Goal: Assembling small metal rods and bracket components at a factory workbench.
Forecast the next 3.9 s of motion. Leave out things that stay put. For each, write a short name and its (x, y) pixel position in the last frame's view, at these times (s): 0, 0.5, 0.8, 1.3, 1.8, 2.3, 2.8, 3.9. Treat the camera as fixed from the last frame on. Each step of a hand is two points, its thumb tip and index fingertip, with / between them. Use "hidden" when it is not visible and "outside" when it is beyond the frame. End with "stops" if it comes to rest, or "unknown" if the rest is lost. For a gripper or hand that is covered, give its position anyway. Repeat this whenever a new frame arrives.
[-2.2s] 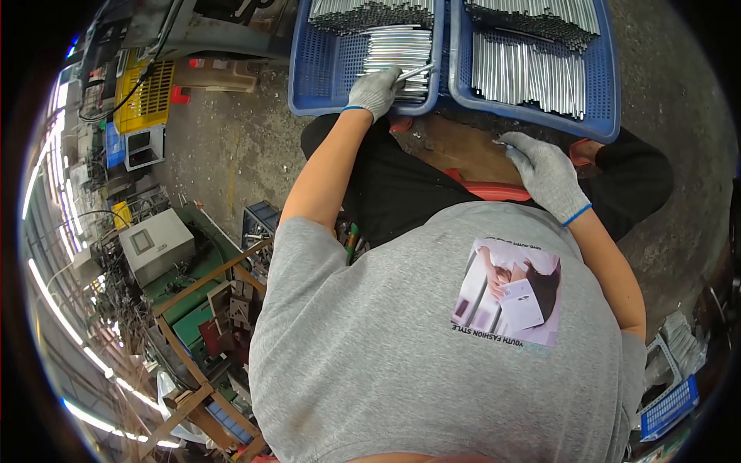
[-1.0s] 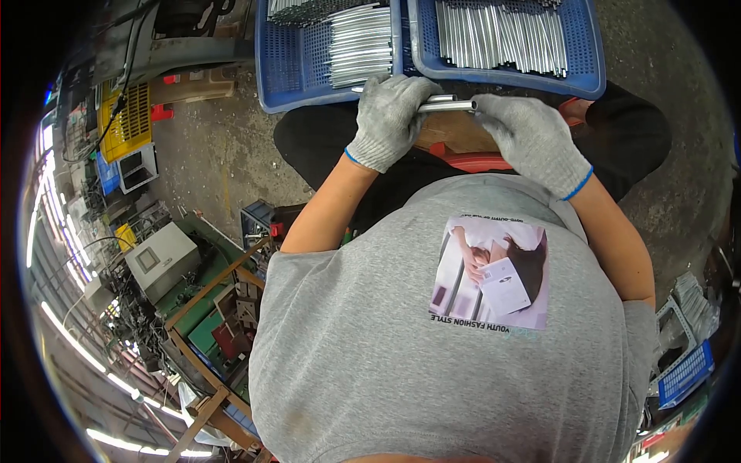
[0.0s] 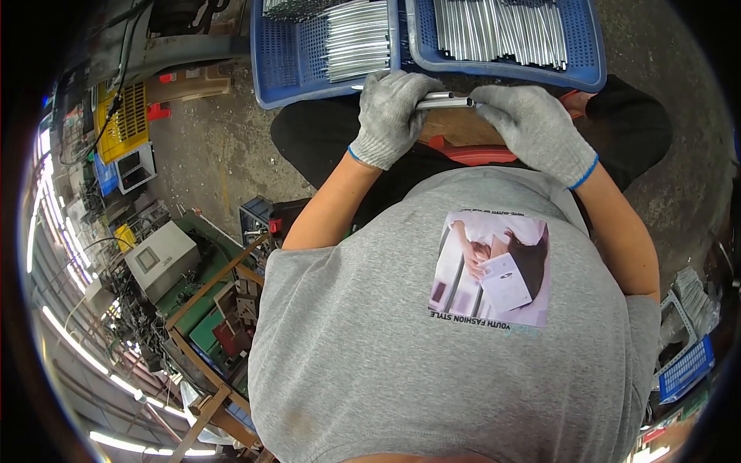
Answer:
small bunch of silver metal tubes: (419, 100) (404, 96) (354, 56) (385, 59) (423, 93) (418, 105) (417, 106) (356, 58)
left hand: (424, 102)/(437, 89) (414, 90)/(417, 82) (364, 59)/(364, 49) (393, 69)/(389, 59) (434, 100)/(439, 89) (424, 104)/(441, 88) (426, 100)/(442, 85) (366, 58)/(369, 48)
right hand: (482, 111)/(478, 101) (469, 104)/(463, 95) (475, 106)/(473, 99) (480, 105)/(477, 94) (478, 111)/(473, 95) (477, 108)/(472, 97) stops

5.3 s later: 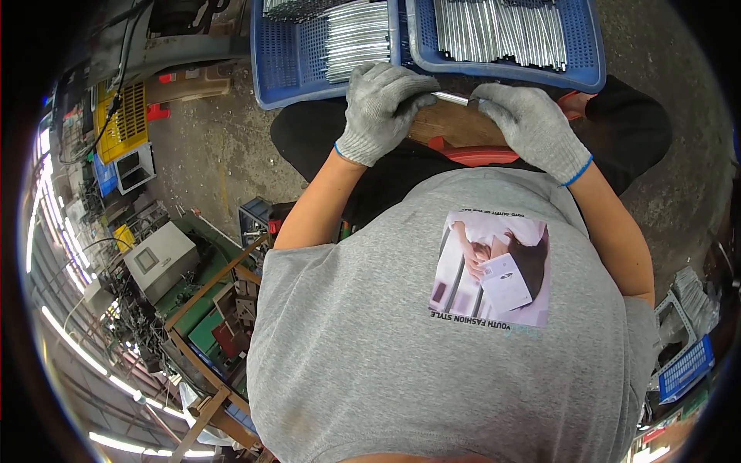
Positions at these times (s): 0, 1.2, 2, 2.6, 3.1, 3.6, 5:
small bunch of silver metal tubes: (421, 93) (358, 46) hidden hidden hidden hidden hidden
bundle of silver metal tubes: hidden hidden hidden hidden hidden (485, 23) (443, 56)
left hand: (432, 99)/(431, 86) (355, 51)/(356, 44) (390, 37)/(394, 28) (470, 43)/(486, 39) (460, 44)/(462, 42) (481, 30)/(480, 22) (452, 73)/(462, 58)
right hand: (483, 110)/(480, 99) (483, 121)/(482, 111) (502, 126)/(498, 114) (514, 122)/(508, 115) (512, 122)/(505, 114) (515, 127)/(508, 120) (519, 98)/(511, 87)

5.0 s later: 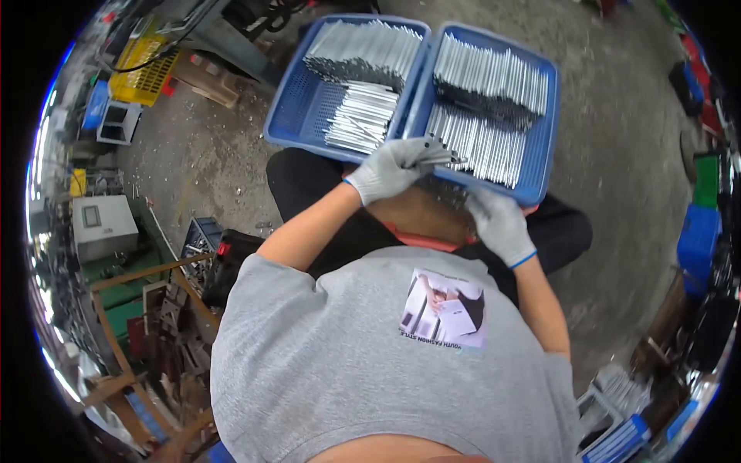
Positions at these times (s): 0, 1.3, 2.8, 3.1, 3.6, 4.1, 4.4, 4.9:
small hooked deburring tool: hidden (453, 203) (445, 200) (449, 194) (447, 196) (435, 199) stops
bundle of silver metal tubes: (426, 156) (407, 199) (384, 180) (365, 137) (358, 133) (392, 171) (396, 178) (398, 188)
left hand: (428, 171)/(439, 162) (401, 195)/(422, 184) (378, 180)/(394, 166) (356, 141)/(361, 133) (354, 139)/(359, 128) (385, 186)/(398, 169) (389, 190)/(401, 175) (393, 192)/(405, 179)
right hand: (471, 201)/(467, 192) (460, 211)/(458, 200) (453, 208)/(448, 199) (455, 201)/(453, 192) (452, 203)/(451, 195) (445, 208)/(443, 194) stops

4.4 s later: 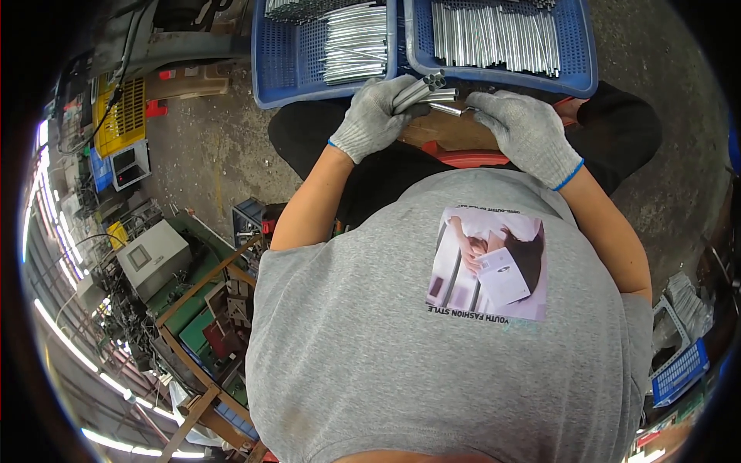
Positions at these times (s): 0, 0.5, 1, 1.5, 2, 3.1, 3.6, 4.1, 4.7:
small hooked deburring tool: (470, 110) (472, 111) (471, 111) (471, 109) (459, 103) (460, 111) (454, 122) stops
bundle of silver metal tubes: (415, 95) (419, 106) (418, 110) (415, 111) (396, 101) (391, 89) (405, 111) (407, 123) (403, 128)
left hand: (411, 111)/(419, 89) (415, 112)/(424, 93) (420, 114)/(425, 95) (420, 115)/(424, 95) (400, 105)/(403, 87) (396, 105)/(400, 85) (400, 114)/(415, 97) (401, 117)/(420, 101) (409, 121)/(415, 103)
right hand: (482, 118)/(476, 103) (483, 117)/(477, 105) (484, 117)/(478, 105) (482, 115)/(475, 102) (472, 113)/(463, 103) (467, 119)/(461, 105) (467, 128)/(462, 117) (467, 129)/(461, 119) (460, 131)/(453, 120)

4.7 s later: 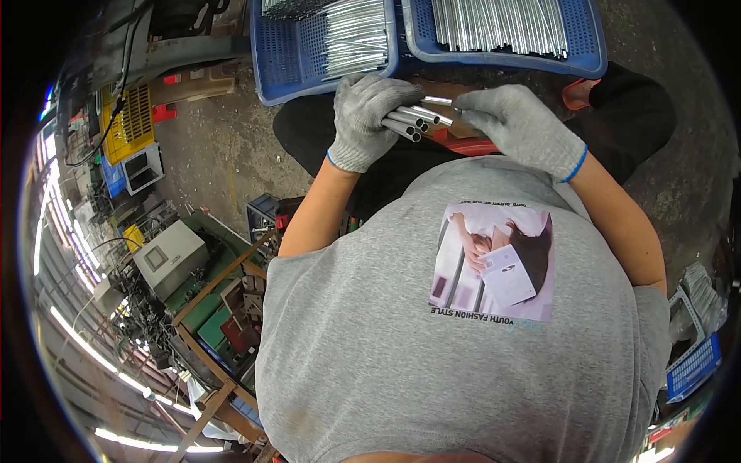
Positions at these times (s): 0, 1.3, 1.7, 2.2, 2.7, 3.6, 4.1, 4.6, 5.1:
small hooked deburring tool: (457, 109) (356, 145) (353, 157) (359, 174) (362, 173) (366, 175) (372, 173) stops
bundle of silver metal tubes: (408, 118) (315, 160) (324, 174) (331, 198) (331, 200) (340, 186) (349, 185) stops
left hand: (413, 111)/(418, 92) (328, 166)/(321, 156) (330, 181)/(323, 169) (330, 202)/(324, 186) (330, 201)/(326, 188) (353, 192)/(350, 179) (363, 194)/(361, 182) (365, 195)/(363, 184) (356, 195)/(345, 181)
right hand: (467, 119)/(459, 107) (371, 147)/(360, 134) (369, 162)/(362, 151) (363, 176)/(358, 165) (368, 177)/(363, 167) (375, 175)/(366, 161) (378, 175)/(376, 164) (387, 174)/(382, 159) (388, 181)/(382, 168)

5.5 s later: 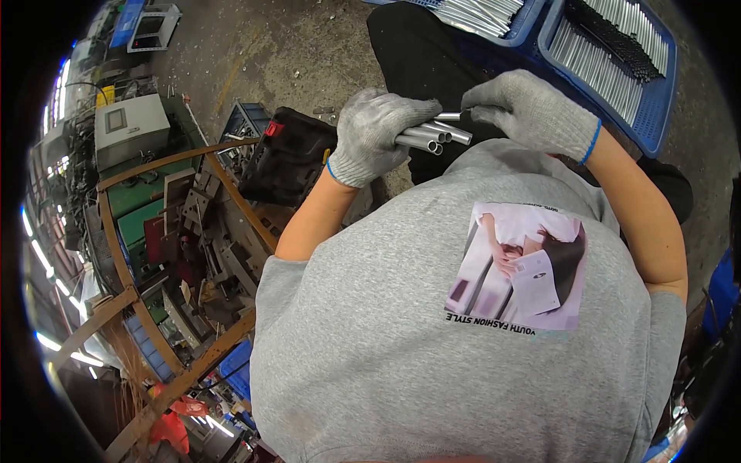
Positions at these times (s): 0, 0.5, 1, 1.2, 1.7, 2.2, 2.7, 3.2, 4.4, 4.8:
small hooked deburring tool: (467, 111) (466, 107) (465, 108) (462, 121) (483, 102) (479, 110) (478, 111) (475, 110) (483, 108) (481, 120)
bundle of silver metal tubes: (423, 133) (422, 135) (421, 134) (422, 135) (425, 117) (429, 119) (427, 124) (426, 122) (441, 131) (443, 132)
left hand: (415, 131)/(435, 108) (422, 134)/(435, 108) (426, 133)/(432, 109) (428, 133)/(432, 112) (434, 128)/(429, 108) (435, 127)/(429, 117) (424, 127)/(431, 111) (420, 126)/(428, 109) (449, 143)/(448, 124) (445, 145)/(448, 120)
right hand: (477, 112)/(468, 104) (476, 110)/(466, 102) (474, 114)/(465, 106) (477, 129)/(468, 120) (494, 108)/(488, 97) (492, 116)/(484, 103) (492, 113)/(482, 104) (488, 117)/(481, 105) (496, 113)/(488, 98) (502, 127)/(497, 119)

